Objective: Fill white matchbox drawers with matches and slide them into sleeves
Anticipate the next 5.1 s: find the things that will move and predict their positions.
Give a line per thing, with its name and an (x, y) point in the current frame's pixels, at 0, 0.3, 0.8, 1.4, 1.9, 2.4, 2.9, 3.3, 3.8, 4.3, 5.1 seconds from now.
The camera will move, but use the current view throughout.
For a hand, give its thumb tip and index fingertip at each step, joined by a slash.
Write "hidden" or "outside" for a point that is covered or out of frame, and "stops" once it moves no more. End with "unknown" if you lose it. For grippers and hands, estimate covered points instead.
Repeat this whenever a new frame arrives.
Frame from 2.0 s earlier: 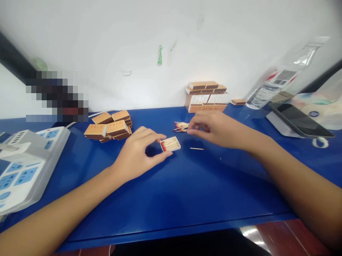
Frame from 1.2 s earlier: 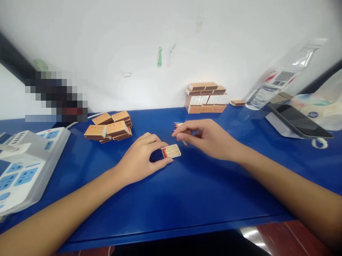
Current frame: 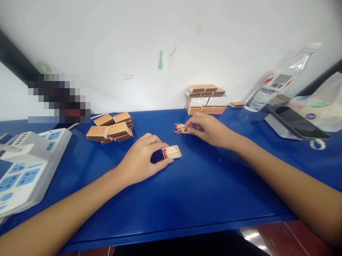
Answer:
small bunch of red-tipped matches: hidden hidden (182, 133) (182, 132) (170, 150) (170, 151) hidden hidden hidden hidden hidden
small bunch of red-tipped matches: hidden hidden hidden hidden hidden hidden hidden hidden (185, 132) (180, 139) (176, 151)
right hand: (185, 131)/(185, 130) (185, 132)/(185, 132) (185, 133)/(189, 135) (185, 131)/(190, 135) (172, 150)/(175, 150) (174, 149)/(172, 151) (179, 142)/(176, 145) (189, 134)/(191, 134) (190, 131)/(193, 134) (186, 136)/(190, 140) (185, 149)/(186, 150)

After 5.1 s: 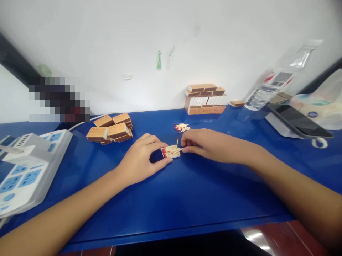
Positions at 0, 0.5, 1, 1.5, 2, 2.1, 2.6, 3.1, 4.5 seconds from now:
right hand: (184, 149)/(185, 151) (179, 152)/(182, 153) (176, 150)/(177, 152) (172, 152)/(176, 152) (172, 155)/(175, 157) (173, 154)/(176, 156) (171, 153)/(175, 154) (173, 151)/(170, 154) (175, 143)/(177, 145)

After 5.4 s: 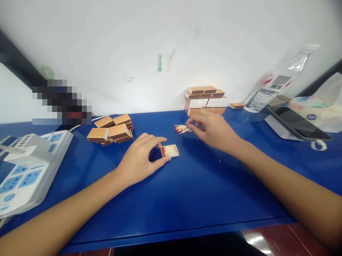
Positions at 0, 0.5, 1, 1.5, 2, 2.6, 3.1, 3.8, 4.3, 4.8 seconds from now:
white matchbox drawer: (170, 151) (168, 151) (170, 151) (171, 153) (171, 153) (171, 154) (173, 157) (170, 159) (170, 157) (171, 155)
small bunch of red-tipped matches: hidden (183, 132) (176, 141) (170, 150) (170, 151) (170, 151) (171, 155) hidden hidden hidden
left hand: (169, 157)/(169, 141) (168, 156)/(167, 141) (169, 157)/(168, 141) (170, 159)/(169, 141) (171, 159)/(170, 143) (170, 160)/(170, 143) (172, 163)/(171, 148) (174, 165)/(173, 149) (173, 163)/(172, 144) (172, 163)/(171, 144)
right hand: (190, 126)/(188, 128) (188, 131)/(191, 134) (181, 138)/(186, 142) (177, 149)/(179, 150) (177, 146)/(179, 149) (176, 149)/(181, 151) (174, 151)/(173, 153) (171, 160)/(174, 161) (171, 158)/(177, 159) (174, 159)/(181, 159)

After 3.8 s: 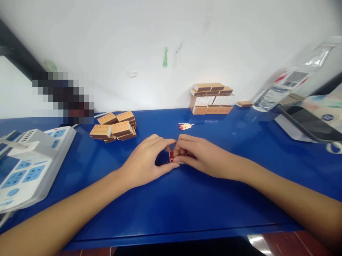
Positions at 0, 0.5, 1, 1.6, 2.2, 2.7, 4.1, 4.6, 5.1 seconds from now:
right hand: (175, 159)/(178, 160) (176, 157)/(181, 158) (178, 157)/(186, 158) (178, 151)/(185, 155) (181, 148)/(182, 152) (180, 157)/(188, 158) (181, 148)/(185, 152) (181, 148)/(184, 152) (181, 148)/(180, 151)

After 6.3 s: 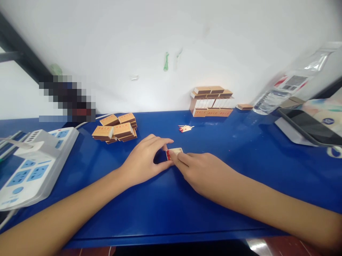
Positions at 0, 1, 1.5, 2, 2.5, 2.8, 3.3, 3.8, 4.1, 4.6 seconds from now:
white matchbox drawer: (174, 154) (175, 155) (175, 154) (175, 155) (179, 157) (179, 157) (177, 155) (179, 145) stops
orange matchbox sleeve: (244, 107) (244, 107) (244, 105) (252, 94) (176, 138) (170, 146) (159, 140) (160, 144) stops
left hand: (173, 160)/(176, 143) (154, 132)/(153, 119) (178, 168)/(170, 148) (176, 163)/(169, 150) (175, 153)/(172, 137) (175, 153)/(174, 140) (166, 147)/(165, 137) (165, 150)/(168, 139) stops
right hand: (187, 166)/(171, 157) (180, 162)/(175, 142) (246, 101)/(252, 103) (247, 95)/(264, 95) (171, 151)/(184, 142) (173, 160)/(174, 151) (182, 169)/(176, 151) (184, 154)/(176, 143) (183, 153)/(175, 140) (181, 149)/(173, 139)

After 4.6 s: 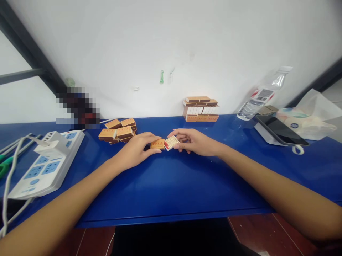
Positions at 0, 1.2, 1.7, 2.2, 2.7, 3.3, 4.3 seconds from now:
orange matchbox sleeve: (158, 144) (159, 141) (162, 146) (163, 144) (166, 147) (164, 147) (160, 144)
left hand: (162, 150)/(165, 141) (163, 146)/(163, 137) (169, 153)/(167, 142) (170, 152)/(168, 142) (171, 152)/(174, 143) (167, 152)/(172, 142) (164, 153)/(163, 144)
right hand: (174, 148)/(168, 140) (170, 135)/(169, 136) (168, 138)/(168, 141) (168, 139)/(167, 141) (171, 139)/(167, 125) (165, 146)/(167, 127) (176, 131)/(175, 133)

